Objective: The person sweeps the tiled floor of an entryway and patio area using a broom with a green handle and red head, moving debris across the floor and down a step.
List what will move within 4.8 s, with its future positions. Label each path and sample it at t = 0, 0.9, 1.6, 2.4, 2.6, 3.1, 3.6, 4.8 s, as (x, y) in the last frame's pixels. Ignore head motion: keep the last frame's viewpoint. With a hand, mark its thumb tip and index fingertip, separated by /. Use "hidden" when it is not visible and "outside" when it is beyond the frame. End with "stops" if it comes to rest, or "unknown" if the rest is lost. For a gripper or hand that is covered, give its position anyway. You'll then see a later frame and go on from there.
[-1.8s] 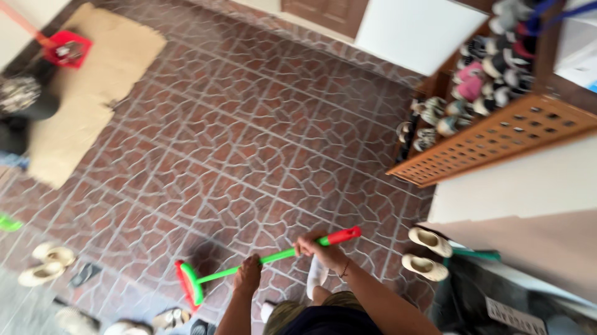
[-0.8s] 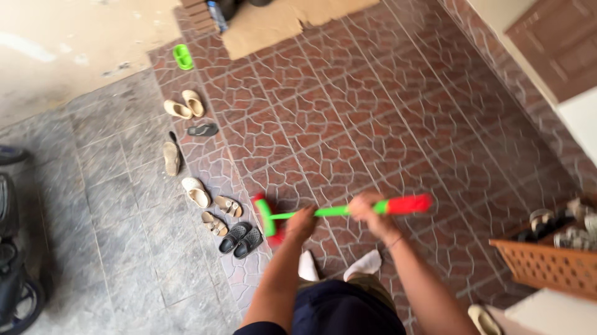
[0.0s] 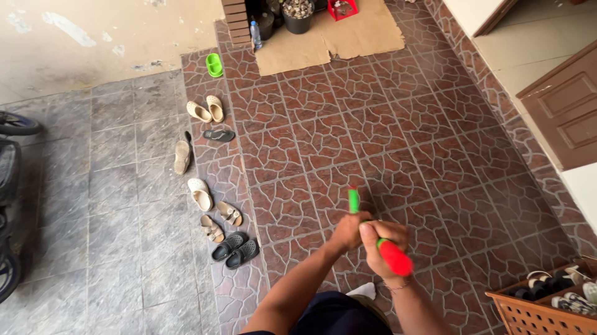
green and red broom: (366, 226) (338, 212) (363, 206) (420, 193) (413, 193) (432, 165) (564, 133) (498, 88)
left hand: (371, 230)/(371, 223) (331, 214)/(331, 207) (349, 210)/(348, 204) (403, 204)/(402, 198) (387, 203)/(384, 194) (395, 175)/(396, 170) (529, 147)/(532, 143) (466, 111)/(466, 106)
right hand: (365, 224)/(365, 232) (353, 202)/(348, 219) (418, 204)/(417, 221) (460, 185)/(461, 200) (470, 179)/(468, 195) (509, 151)/(506, 165) outside (573, 49)/(569, 64)

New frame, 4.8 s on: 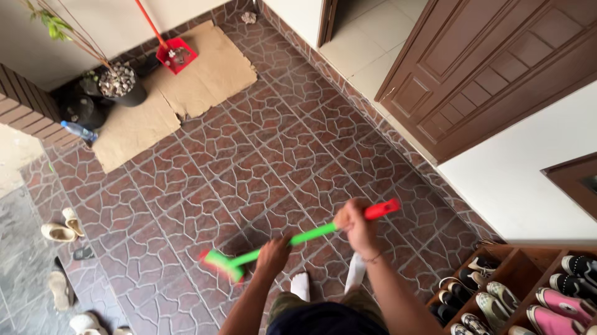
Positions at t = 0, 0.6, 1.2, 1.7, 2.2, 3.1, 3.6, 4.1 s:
green and red broom: (300, 238) (402, 142) (336, 158) (418, 117) (433, 119) (361, 114) (391, 64) (307, 83)
left hand: (290, 248)/(290, 238) (390, 149)/(391, 140) (318, 176)/(315, 173) (402, 122)/(400, 116) (415, 131)/(414, 124) (340, 140)/(337, 135) (387, 82)/(385, 78) (298, 109)/(297, 102)
right hand: (350, 202)/(352, 220) (423, 130)/(428, 145) (381, 116)/(385, 132) (445, 106)/(454, 122) (472, 101)/(470, 120) (419, 68)/(423, 82) (389, 45)/(405, 50) (339, 38)/(342, 50)

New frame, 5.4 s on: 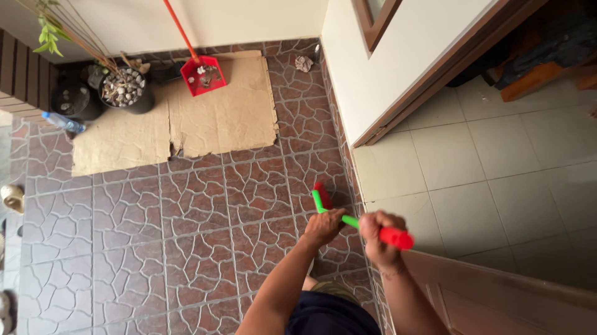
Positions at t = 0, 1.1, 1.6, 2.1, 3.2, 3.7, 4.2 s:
green and red broom: (349, 221) (271, 211) (193, 240) (81, 247) (17, 213) outside outside
left hand: (347, 223)/(344, 216) (292, 209)/(290, 197) (215, 235)/(214, 223) (130, 216)/(133, 226) (67, 207)/(52, 207) (22, 213)/(16, 219) (17, 208)/(15, 213)
right hand: (366, 217)/(369, 232) (239, 225)/(250, 223) (158, 250)/(176, 257) outside/(1, 265) outside outside outside

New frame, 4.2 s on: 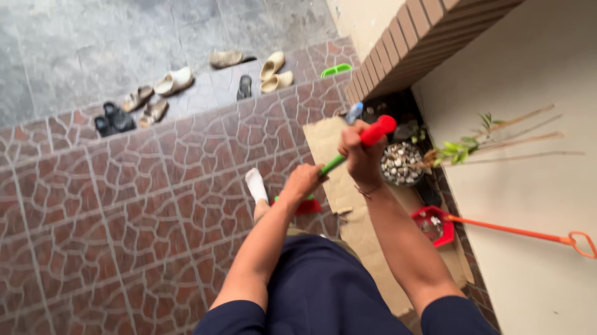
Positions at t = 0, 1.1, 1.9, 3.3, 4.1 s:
green and red broom: (330, 167) (245, 7) (196, 50) (173, 117) (192, 147)
left hand: (328, 178)/(323, 172) (257, 35)/(251, 25) (203, 65)/(201, 58) (183, 121)/(177, 118) (206, 156)/(200, 162)
right hand: (347, 131)/(355, 146) outside (188, 38)/(202, 40) (161, 107)/(165, 110) (167, 118)/(184, 110)

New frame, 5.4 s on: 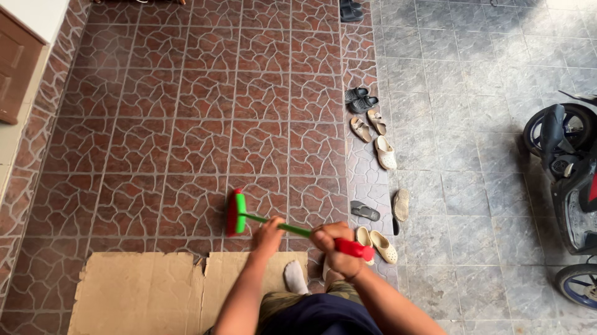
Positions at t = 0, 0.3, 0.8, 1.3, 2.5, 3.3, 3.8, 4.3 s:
green and red broom: (292, 229) (335, 225) (340, 228) (277, 246) (252, 225) (305, 195) (272, 185) (345, 151)
left hand: (284, 227)/(283, 222) (339, 222)/(341, 215) (334, 222)/(331, 216) (270, 239)/(267, 233) (246, 221)/(241, 220) (302, 195)/(301, 196) (258, 188)/(253, 185) (341, 160)/(338, 158)
right hand: (317, 234)/(322, 246) (331, 244)/(342, 255) (379, 247)/(388, 263) (301, 259)/(309, 271) (294, 214)/(304, 231) (328, 187)/(339, 198) (309, 175)/(321, 186) (360, 132)/(360, 143)

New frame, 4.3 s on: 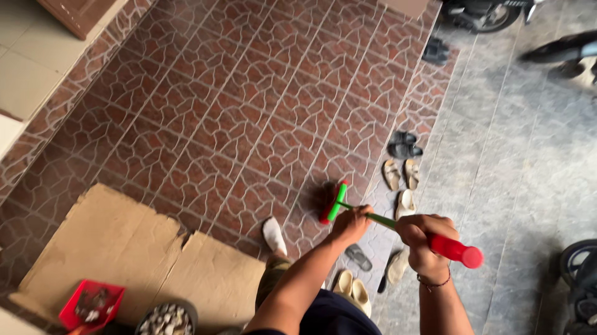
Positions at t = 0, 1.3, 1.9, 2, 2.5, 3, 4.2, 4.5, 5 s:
green and red broom: (381, 220) (282, 188) (289, 124) (281, 120) (329, 119) (339, 114) (357, 143) (338, 140) (323, 146)
left hand: (369, 218)/(367, 216) (300, 192)/(301, 186) (277, 140)/(274, 137) (269, 137)/(265, 135) (333, 146)/(331, 143) (334, 134)/(335, 129) (358, 168)/(360, 164) (323, 154)/(324, 147) (307, 159)/(307, 153)
right hand: (409, 224)/(405, 233) (242, 201)/(253, 205) (329, 90)/(320, 106) (316, 84)/(308, 102) (328, 65)/(329, 80) (353, 78)/(352, 96) (356, 109)/(355, 119) (394, 121)/(381, 138) (356, 123)/(347, 140)

